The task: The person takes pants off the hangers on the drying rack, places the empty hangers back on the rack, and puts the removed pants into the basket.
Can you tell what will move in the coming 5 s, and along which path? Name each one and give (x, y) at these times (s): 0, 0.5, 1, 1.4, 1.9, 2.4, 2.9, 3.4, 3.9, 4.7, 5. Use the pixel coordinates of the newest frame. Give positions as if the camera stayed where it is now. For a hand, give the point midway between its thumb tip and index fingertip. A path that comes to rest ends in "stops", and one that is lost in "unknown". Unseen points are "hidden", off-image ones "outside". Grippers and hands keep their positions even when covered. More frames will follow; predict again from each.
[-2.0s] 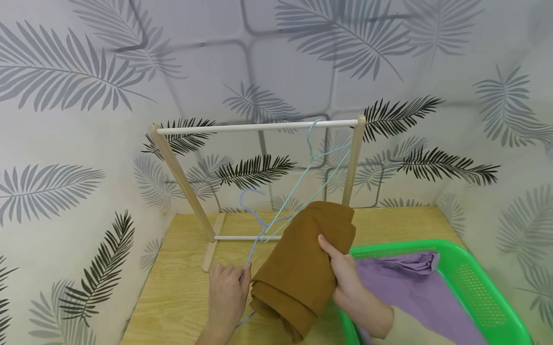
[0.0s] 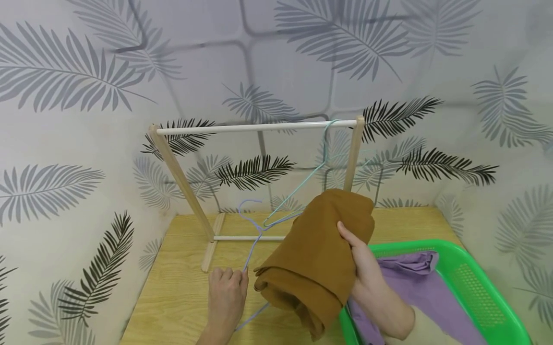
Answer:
brown folded pants: (316, 260) (320, 255) (313, 263) (309, 267) (312, 266) (315, 266) (333, 263) (355, 265) (370, 265) (395, 265) (393, 267)
right hand: (332, 218) (336, 214) (324, 223) (320, 229) (324, 228) (328, 223) (339, 224) (354, 228) (365, 231) (383, 228) (381, 230)

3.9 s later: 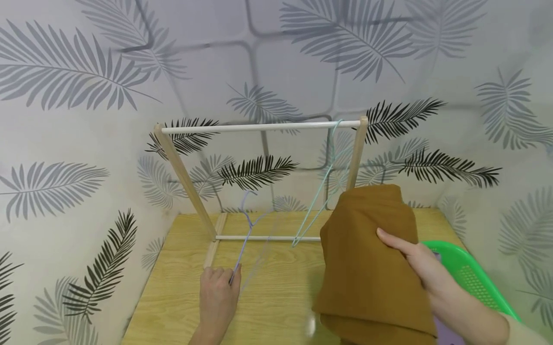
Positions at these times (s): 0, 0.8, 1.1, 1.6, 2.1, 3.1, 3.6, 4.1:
brown folded pants: (373, 265) (397, 266) (396, 267) (393, 272) (398, 275) (404, 278) (412, 281) (415, 281)
right hand: (368, 231) (386, 228) (384, 231) (383, 237) (388, 247) (399, 248) (407, 247) (416, 244)

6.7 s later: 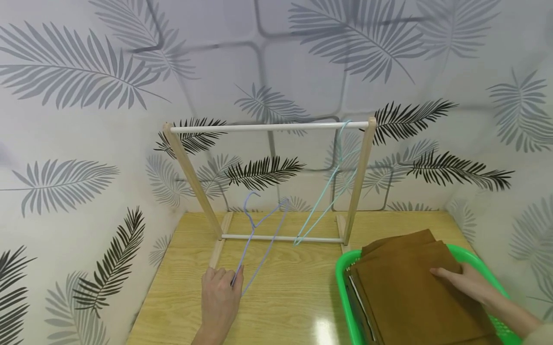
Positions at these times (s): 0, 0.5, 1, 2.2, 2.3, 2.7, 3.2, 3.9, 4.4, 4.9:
right hand: (431, 259) (435, 253) (417, 246) (383, 268) (383, 269) (383, 271) (382, 276) (382, 278) (382, 277) (400, 269)

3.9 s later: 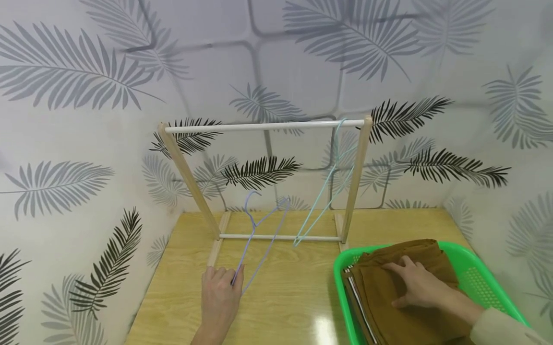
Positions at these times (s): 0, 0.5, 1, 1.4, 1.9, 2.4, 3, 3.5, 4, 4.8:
right hand: (379, 276) (380, 276) (397, 267) (408, 269) (408, 273) (407, 276) (407, 277) (406, 275) (415, 283) (418, 309)

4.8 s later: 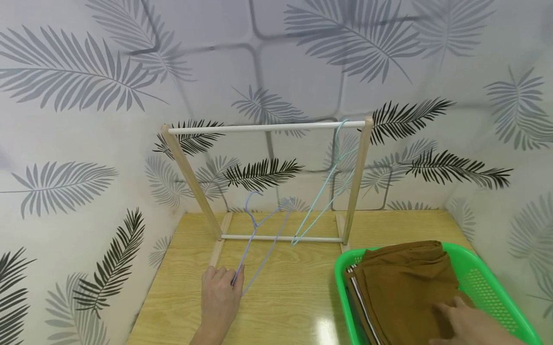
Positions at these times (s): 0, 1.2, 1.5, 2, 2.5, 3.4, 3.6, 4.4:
right hand: (420, 311) (418, 311) (421, 309) (422, 290) (411, 262) (379, 215) (376, 207) (358, 183)

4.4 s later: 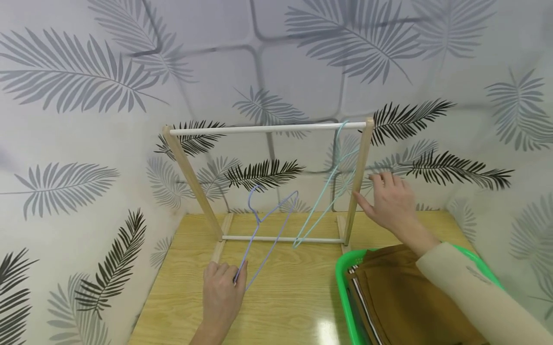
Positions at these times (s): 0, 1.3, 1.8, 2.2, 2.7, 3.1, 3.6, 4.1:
lavender-blue hanger: (263, 231) (264, 227) (261, 213) (260, 203) (257, 185) (257, 173) (258, 172) (260, 178)
left hand: (246, 267) (249, 262) (245, 247) (240, 235) (235, 219) (233, 207) (236, 203) (238, 204)

